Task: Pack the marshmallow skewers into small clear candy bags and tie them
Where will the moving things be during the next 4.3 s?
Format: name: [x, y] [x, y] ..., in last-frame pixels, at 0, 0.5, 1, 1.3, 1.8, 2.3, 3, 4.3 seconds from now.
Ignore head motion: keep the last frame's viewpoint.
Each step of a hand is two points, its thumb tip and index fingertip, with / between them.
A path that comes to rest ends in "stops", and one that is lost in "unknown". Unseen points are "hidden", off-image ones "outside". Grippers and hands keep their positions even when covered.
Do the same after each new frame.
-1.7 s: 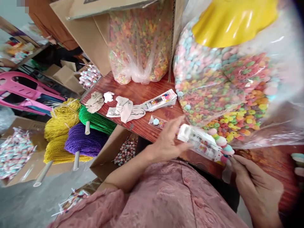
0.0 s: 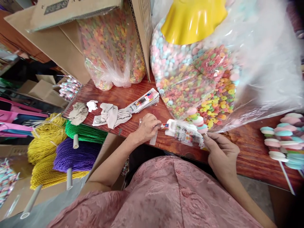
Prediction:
pastel marshmallow skewer: [199, 122] [176, 113] [298, 107] [214, 111] [179, 123] [205, 110] [196, 115] [200, 122]
small clear printed candy bag: [162, 126] [169, 127] [169, 132] [177, 137] [179, 136] [175, 130] [178, 129] [166, 124]
left hand: [160, 126]/[161, 126] [169, 130]/[170, 129] [171, 135]/[168, 140] [180, 143]/[177, 145] [179, 142]/[176, 139] [163, 132]/[165, 134] [179, 133]/[169, 134] [158, 127]/[159, 131]
right hand: [204, 137]/[202, 135] [176, 128]/[176, 132] [224, 122]/[229, 128] [194, 132]/[192, 128] [185, 134]/[184, 138] [203, 128]/[204, 131] [193, 136]/[196, 129] [196, 140]/[194, 136]

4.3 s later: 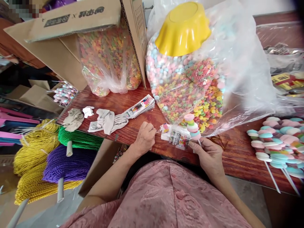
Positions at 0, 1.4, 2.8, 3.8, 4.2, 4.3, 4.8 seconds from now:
pastel marshmallow skewer: [192, 127] [164, 124] hidden [179, 143] [178, 141] [177, 141] [179, 147]
small clear printed candy bag: [162, 129] [165, 136] [169, 141] [172, 143] [173, 142] [170, 140] [169, 151]
left hand: [154, 132]/[155, 136] [158, 137]/[160, 139] [167, 143]/[169, 142] [181, 156]/[174, 147] [180, 159]/[182, 135] [171, 148]/[174, 129] [168, 169]/[165, 157]
right hand: [189, 144]/[188, 140] [174, 134]/[178, 139] unknown

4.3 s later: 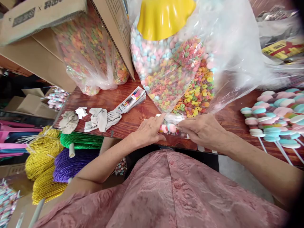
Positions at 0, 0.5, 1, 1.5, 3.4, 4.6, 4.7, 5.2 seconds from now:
pastel marshmallow skewer: [169, 129] [169, 134] [171, 133] [165, 132] [163, 129] [162, 130] [162, 130] [156, 127]
small clear printed candy bag: [162, 129] [160, 139] [162, 135] [164, 132] [165, 130] [162, 130] [164, 131] [152, 130]
left hand: [164, 137]/[166, 117] [161, 156]/[157, 146] [170, 155]/[159, 141] [172, 141]/[166, 138] [172, 136]/[165, 134] [170, 135]/[162, 134] [170, 135]/[167, 129] [164, 120]/[159, 125]
right hand: [182, 128]/[183, 131] [184, 132]/[178, 131] [183, 134]/[181, 132] [171, 131]/[171, 135] [173, 125]/[171, 129] [169, 130]/[171, 134] [168, 127]/[171, 130] [171, 121]/[174, 125]

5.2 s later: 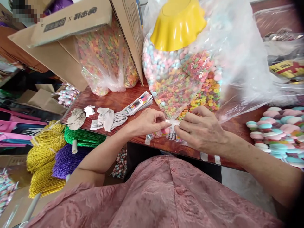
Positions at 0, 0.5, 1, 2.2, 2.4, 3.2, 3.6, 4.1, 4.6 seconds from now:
pastel marshmallow skewer: [162, 132] [154, 139] hidden [154, 118] [156, 117] [160, 126] [161, 138] [154, 150] [183, 140]
small clear printed candy bag: [159, 134] [147, 141] [171, 137] [152, 123] [154, 124] [160, 132] [157, 142] [150, 153] [158, 152]
left hand: [170, 126]/[165, 130] [161, 131]/[156, 137] [167, 137]/[163, 143] [162, 105]/[159, 112] [163, 102]/[162, 109] [166, 116]/[166, 124] [173, 128]/[171, 135] [174, 146]/[163, 151] [180, 143]/[180, 145]
right hand: [178, 127]/[181, 131] [174, 136]/[176, 140] [176, 140]/[173, 143] [172, 111]/[176, 92] [161, 117]/[164, 114] [177, 103]/[178, 102] [167, 120]/[170, 123] [176, 143]/[171, 146] [205, 144]/[202, 146]

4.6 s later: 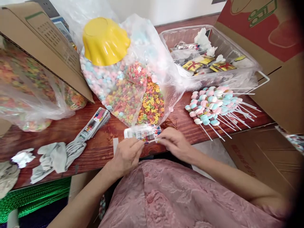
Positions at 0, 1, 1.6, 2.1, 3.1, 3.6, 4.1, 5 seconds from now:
pastel marshmallow skewer: [144, 143] [137, 154] hidden hidden [129, 151] [125, 171] [123, 169] [118, 140]
small clear printed candy bag: [119, 168] [134, 158] hidden hidden [126, 156] [121, 171] [119, 170] [120, 143]
gold twist tie: hidden [144, 136] [129, 135] [127, 136] [130, 138] hidden hidden hidden
left hand: [141, 147]/[144, 149] [146, 136]/[149, 140] [128, 137]/[132, 142] [129, 139]/[129, 146] [136, 143]/[135, 148] [136, 177]/[138, 171] [131, 182]/[139, 172] [110, 135]/[112, 123]
right hand: [160, 139]/[160, 141] [149, 134]/[142, 134] [135, 137]/[127, 134] [134, 137]/[126, 139] [135, 144]/[142, 146] unknown

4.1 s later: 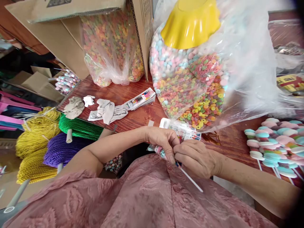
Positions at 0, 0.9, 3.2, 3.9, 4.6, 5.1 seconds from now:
pastel marshmallow skewer: [162, 153] [167, 125] hidden hidden hidden hidden
small clear printed candy bag: [159, 151] [169, 129] hidden hidden hidden hidden
pastel marshmallow skewer: hidden hidden [267, 161] [248, 151] [210, 143] [206, 145]
left hand: [175, 170]/[178, 165] [167, 117]/[171, 107] [183, 133]/[180, 135] [182, 133]/[183, 135] stops
right hand: [180, 160]/[176, 162] [168, 132]/[170, 135] outside [291, 179]/[281, 168] [239, 164]/[232, 159] [238, 167]/[229, 160]

